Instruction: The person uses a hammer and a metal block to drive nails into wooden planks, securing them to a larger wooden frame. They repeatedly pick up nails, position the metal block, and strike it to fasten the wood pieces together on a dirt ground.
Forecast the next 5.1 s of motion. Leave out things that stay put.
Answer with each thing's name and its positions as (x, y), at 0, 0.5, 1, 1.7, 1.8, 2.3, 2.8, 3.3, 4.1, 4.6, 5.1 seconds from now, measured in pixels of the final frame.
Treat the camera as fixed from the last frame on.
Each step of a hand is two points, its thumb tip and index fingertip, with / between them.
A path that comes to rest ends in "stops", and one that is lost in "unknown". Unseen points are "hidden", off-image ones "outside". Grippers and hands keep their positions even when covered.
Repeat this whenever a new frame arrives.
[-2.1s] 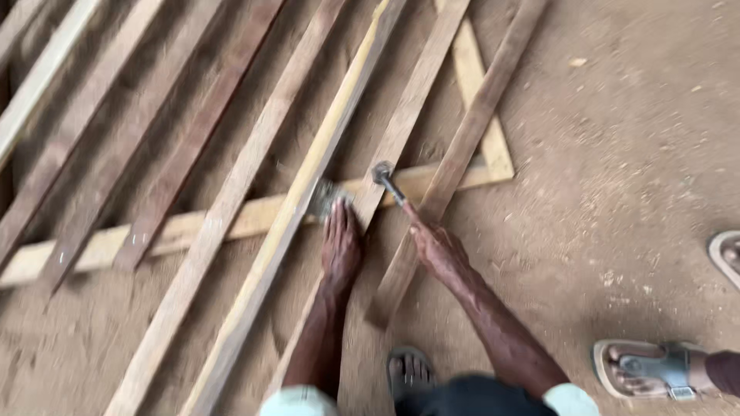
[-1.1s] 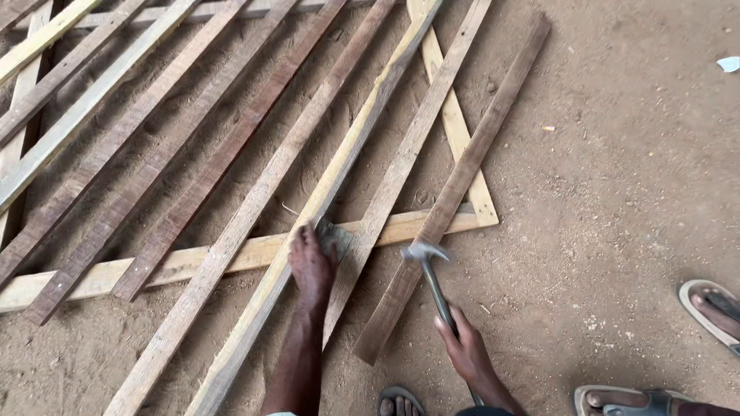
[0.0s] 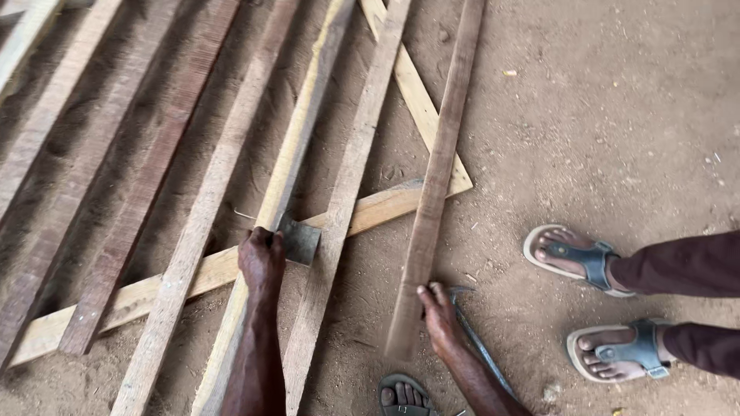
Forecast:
grey metal block: (299, 242) (308, 247) (378, 199) stops
short brown wooden plank: (444, 156) (449, 111) (428, 89) (459, 82) (459, 84) (453, 90) (408, 68) (448, 80) (464, 37) (447, 88) (455, 79)
left hand: (280, 235)/(274, 241) (285, 244)/(283, 249) (359, 195)/(353, 197) (364, 194)/(353, 198) (362, 196)/(352, 200) (368, 203)/(371, 207) (423, 238)/(412, 209) (406, 233)/(412, 212) (413, 223)/(409, 204) (408, 222)/(408, 212) (408, 210)/(407, 203)
right hand: (422, 290)/(423, 284) (424, 200)/(439, 186) (414, 194)/(432, 175) (407, 222)/(417, 208) (405, 223)/(416, 209) (404, 227)/(415, 208) (427, 238)/(428, 214) (570, 276)/(572, 269) outside (422, 224)/(421, 218) (428, 222)/(429, 214)

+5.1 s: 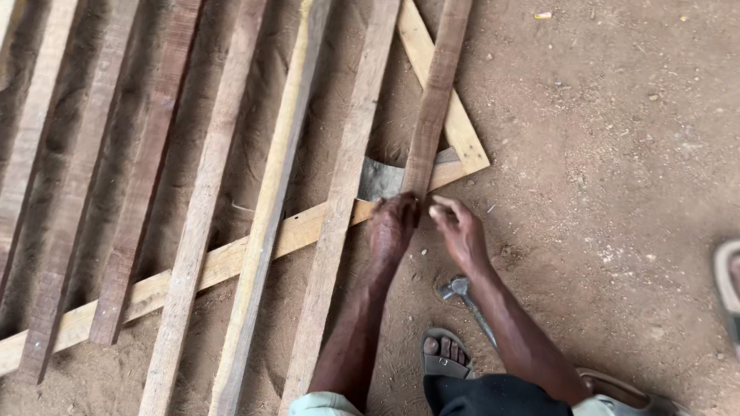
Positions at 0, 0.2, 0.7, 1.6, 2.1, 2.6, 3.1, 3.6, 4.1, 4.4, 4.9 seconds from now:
steel claw hammer: (474, 311) (474, 311) (474, 311) (485, 308) (464, 183) (493, 164) (490, 162) (505, 186) (498, 201) (515, 203) (458, 200)
grey metal block: (380, 180) (380, 180) (380, 180) (380, 180) (380, 180) (380, 180) (369, 179) (369, 192) (369, 181) (367, 196) (372, 192)
short brown wooden plank: (442, 72) (446, 70) (451, 79) (461, 68) (456, 47) (466, 55) (453, 56) (455, 70) (458, 59) (453, 59) (462, 43)
small steel nail: (416, 200) (405, 186) (413, 164) (424, 175) (419, 168) hidden hidden hidden hidden hidden hidden
left hand: (410, 201)/(409, 192) (408, 190)/(404, 187) (416, 170)/(417, 169) (420, 175)/(422, 170) (422, 174)/(421, 167) (430, 186)/(415, 165) (425, 193)/(382, 164) (424, 198)/(378, 168) (424, 197)/(380, 170) (414, 201)/(382, 169) (426, 203)/(384, 173)
right hand: (434, 212)/(434, 201) (433, 260)/(442, 233) (417, 236)/(421, 210) (482, 336)/(488, 323) (467, 233)/(467, 202) (486, 223)/(485, 191) (491, 222)/(490, 194) (485, 241)/(486, 210) (466, 243)/(467, 213) (477, 241)/(480, 212) (462, 230)/(462, 198)

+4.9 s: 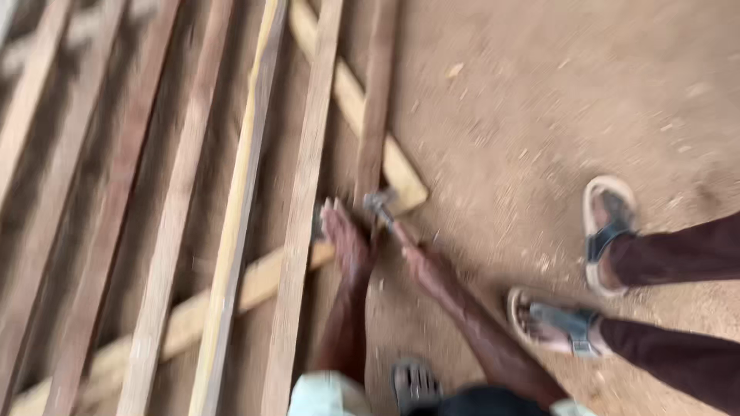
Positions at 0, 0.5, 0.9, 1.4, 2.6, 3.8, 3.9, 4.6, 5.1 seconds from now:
steel claw hammer: (387, 218) (448, 258) (427, 238) (450, 292) (399, 207) (381, 194) (413, 215) (388, 201) (445, 209)
grey metal block: (326, 222) (329, 244) (329, 244) (329, 244) (326, 216) (328, 222) (335, 218) stops
left hand: (380, 228)/(337, 204) (472, 164)/(462, 127) outside (486, 159)/(508, 141) (375, 227)/(342, 206) (379, 242)/(341, 224) (379, 240)/(340, 222) (381, 237)/(343, 217) (328, 213)/(311, 210)
right hand: (411, 248)/(407, 219) (457, 285)/(462, 267) (449, 299)/(450, 285) (448, 306)/(444, 291) (424, 258)/(419, 229) (417, 254)/(412, 226) (414, 256)/(410, 228) (422, 253)/(415, 224) (452, 233)/(455, 204)

